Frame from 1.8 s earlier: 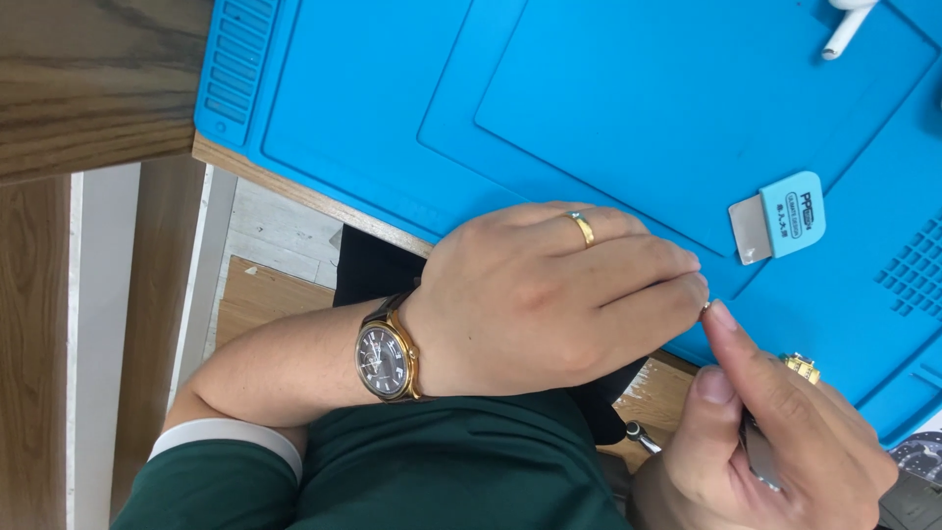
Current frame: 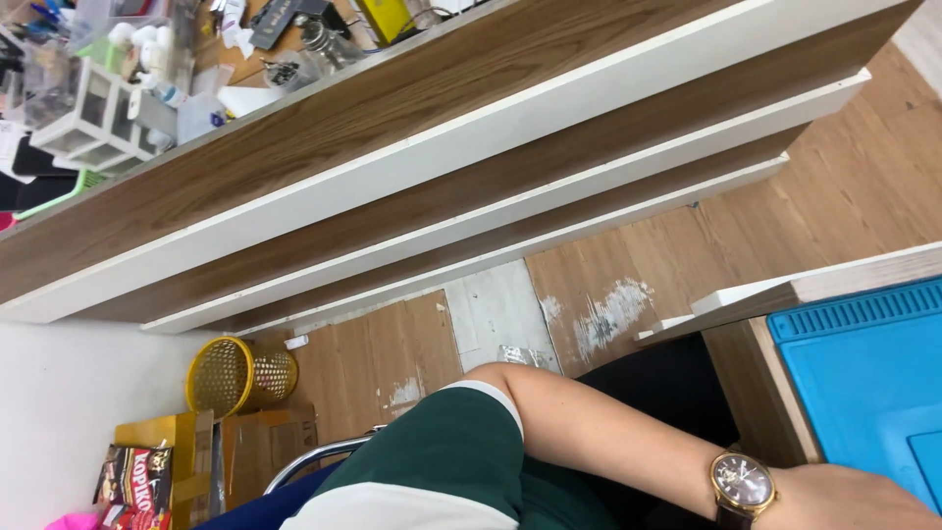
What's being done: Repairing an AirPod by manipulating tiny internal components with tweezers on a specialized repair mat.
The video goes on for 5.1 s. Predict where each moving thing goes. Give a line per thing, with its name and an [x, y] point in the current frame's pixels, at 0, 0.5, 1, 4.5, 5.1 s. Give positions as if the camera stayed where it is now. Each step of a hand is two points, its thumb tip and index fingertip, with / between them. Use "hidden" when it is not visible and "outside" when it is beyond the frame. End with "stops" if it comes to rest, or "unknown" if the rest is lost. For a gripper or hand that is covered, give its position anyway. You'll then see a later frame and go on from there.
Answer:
white AirPod earbud under repair: hidden hidden outside [832, 483] hidden

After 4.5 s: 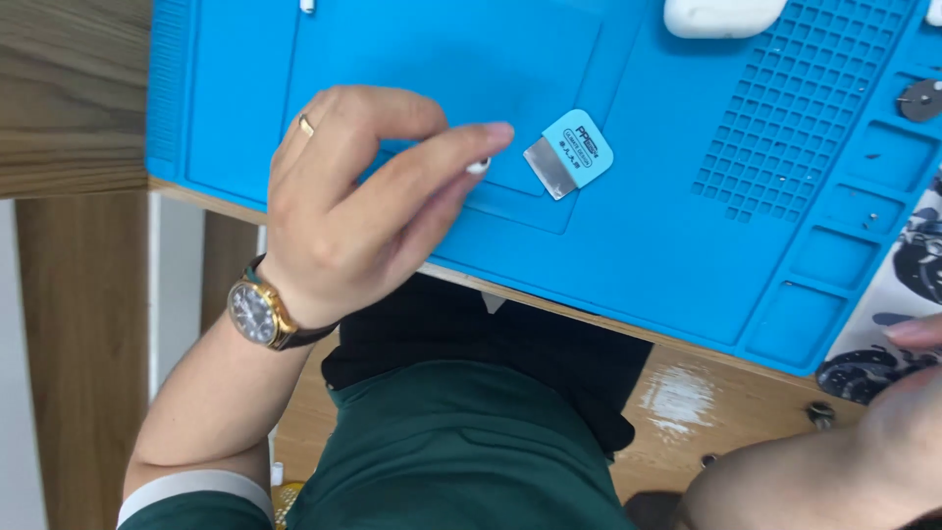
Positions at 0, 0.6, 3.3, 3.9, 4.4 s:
white AirPod earbud under repair: [478, 166] hidden hidden hidden outside
metal tweezers: hidden outside hidden hidden [699, 245]
left hand: [468, 159]/[494, 139] [414, 215]/[427, 189] outside outside outside

